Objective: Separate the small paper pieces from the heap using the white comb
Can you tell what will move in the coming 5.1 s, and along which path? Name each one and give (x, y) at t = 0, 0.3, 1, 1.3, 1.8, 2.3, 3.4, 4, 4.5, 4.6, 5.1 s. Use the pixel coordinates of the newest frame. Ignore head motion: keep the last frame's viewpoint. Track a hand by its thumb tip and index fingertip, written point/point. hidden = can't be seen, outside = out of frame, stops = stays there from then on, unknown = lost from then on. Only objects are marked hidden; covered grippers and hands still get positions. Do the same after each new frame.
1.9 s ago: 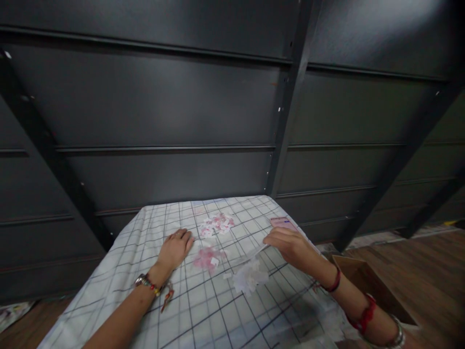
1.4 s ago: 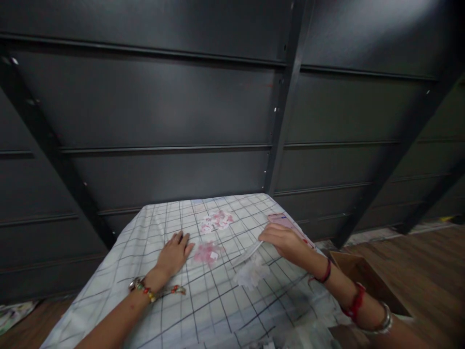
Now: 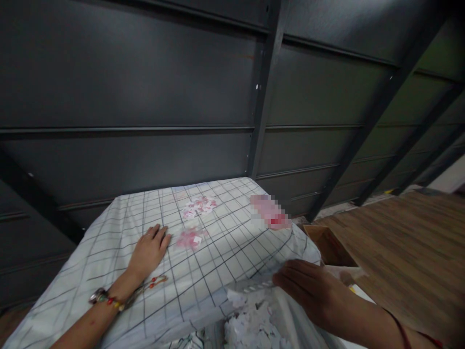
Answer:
white slotted plastic comb: (257, 287) (264, 296) (271, 315) (234, 230) (185, 225) (156, 245) (177, 242) (160, 253) (168, 237) (166, 245) (202, 230)
pile of pink paper pieces: (190, 238) (190, 238) (190, 238) (190, 238) (190, 238) (179, 254) (181, 263) (174, 268) stops
left hand: (170, 236)/(169, 231) (169, 236)/(170, 231) (170, 237)/(168, 230) (159, 240)/(161, 232) (131, 253)/(135, 242) (117, 256)/(122, 246) stops
right hand: (291, 285)/(274, 286) (300, 292)/(277, 289) (316, 328)/(285, 317) (261, 230)/(247, 227) (204, 229)/(196, 230) (180, 228)/(169, 235) (198, 245)/(191, 246) (186, 233)/(172, 242) (191, 225)/(176, 229) (191, 230)/(178, 236) (219, 227)/(212, 227)

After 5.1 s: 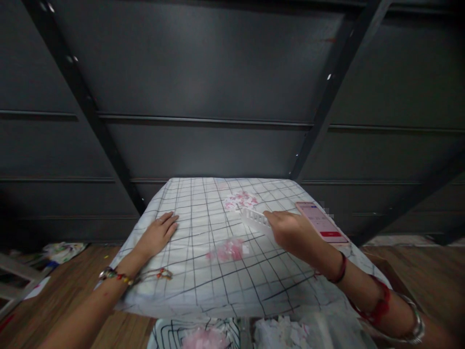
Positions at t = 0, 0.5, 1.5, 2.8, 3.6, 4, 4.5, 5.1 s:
white slotted plastic comb: (256, 221) (221, 232) (176, 313) (262, 185) (265, 182) (261, 182) (262, 186) (253, 188)
pile of pink paper pieces: (229, 251) (222, 256) outside hidden hidden hidden hidden hidden
left hand: (177, 224)/(179, 217) (176, 225)/(179, 219) (173, 227)/(176, 220) (210, 206)/(210, 198) (225, 209)/(224, 201) stops
right hand: (276, 222)/(266, 220) (240, 243)/(231, 242) (203, 322)/(191, 306) (281, 182)/(268, 180) (279, 184)/(271, 180) (276, 183)/(268, 181) (279, 186)/(268, 184) (265, 187)/(259, 187)

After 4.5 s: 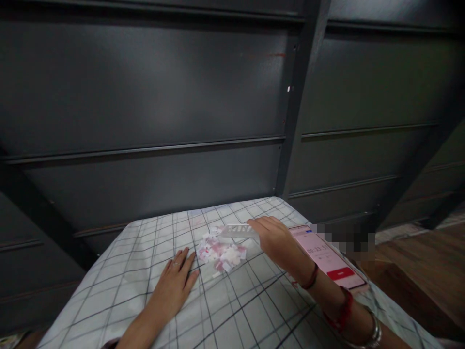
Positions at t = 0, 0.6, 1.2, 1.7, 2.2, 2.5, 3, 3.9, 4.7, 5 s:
white slotted plastic comb: (239, 232) (230, 233) (240, 252) (233, 259) (233, 265) (231, 264) (233, 265) (250, 264) (237, 267) (244, 263)
left hand: (197, 272)/(196, 256) (196, 272)/(195, 255) (196, 270)/(193, 254) (210, 292)/(193, 255) stops
right hand: (261, 228)/(247, 227) (244, 230)/(237, 230) (266, 241)/(250, 244) (258, 248)/(244, 253) (261, 251)/(246, 255) (260, 252)/(244, 256) (264, 253)/(247, 255) (263, 244)/(258, 248) (255, 253)/(245, 257) (263, 246)/(254, 250)

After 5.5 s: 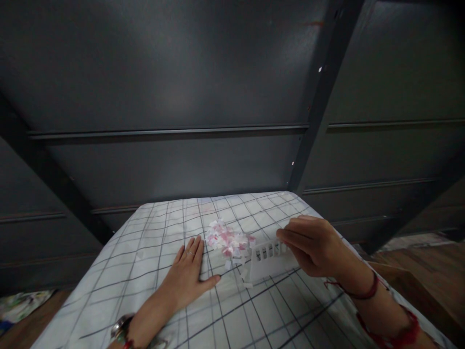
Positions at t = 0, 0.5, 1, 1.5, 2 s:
white slotted plastic comb: (271, 259) (265, 246) (259, 246) (254, 248) (251, 252)
right hand: (288, 238)/(277, 243) (286, 234)/(276, 235) (283, 236)/(271, 237) (277, 238)/(265, 239) (274, 243)/(261, 243)

